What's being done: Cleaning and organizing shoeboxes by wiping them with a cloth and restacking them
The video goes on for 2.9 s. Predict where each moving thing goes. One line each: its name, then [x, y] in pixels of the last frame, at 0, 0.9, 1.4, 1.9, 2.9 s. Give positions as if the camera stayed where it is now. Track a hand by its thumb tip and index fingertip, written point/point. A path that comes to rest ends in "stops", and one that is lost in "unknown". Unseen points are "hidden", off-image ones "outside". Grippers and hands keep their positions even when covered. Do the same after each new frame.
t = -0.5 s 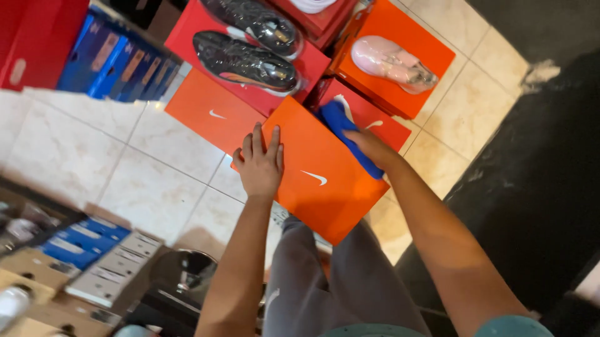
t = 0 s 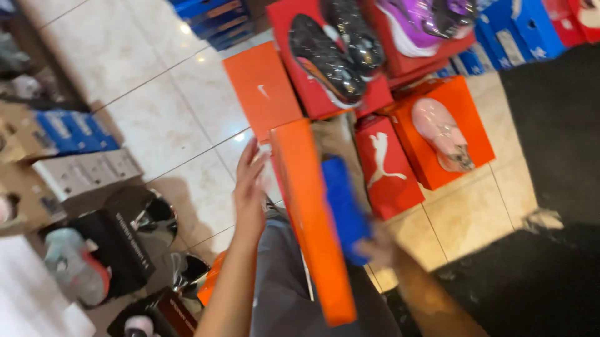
orange Nike shoebox: [319, 211] [255, 200] [251, 202] [239, 202] [316, 195]
blue cleaning cloth: [345, 208] [230, 195] [222, 205] [230, 205] [450, 216]
left hand: [267, 174]/[269, 154] [184, 206]/[174, 182] [178, 205]/[171, 184] [169, 204]/[162, 183] [281, 191]/[257, 173]
right hand: [355, 245]/[351, 226] [223, 233]/[232, 198] [217, 246]/[215, 209] [228, 239]/[230, 215] [429, 227]/[421, 208]

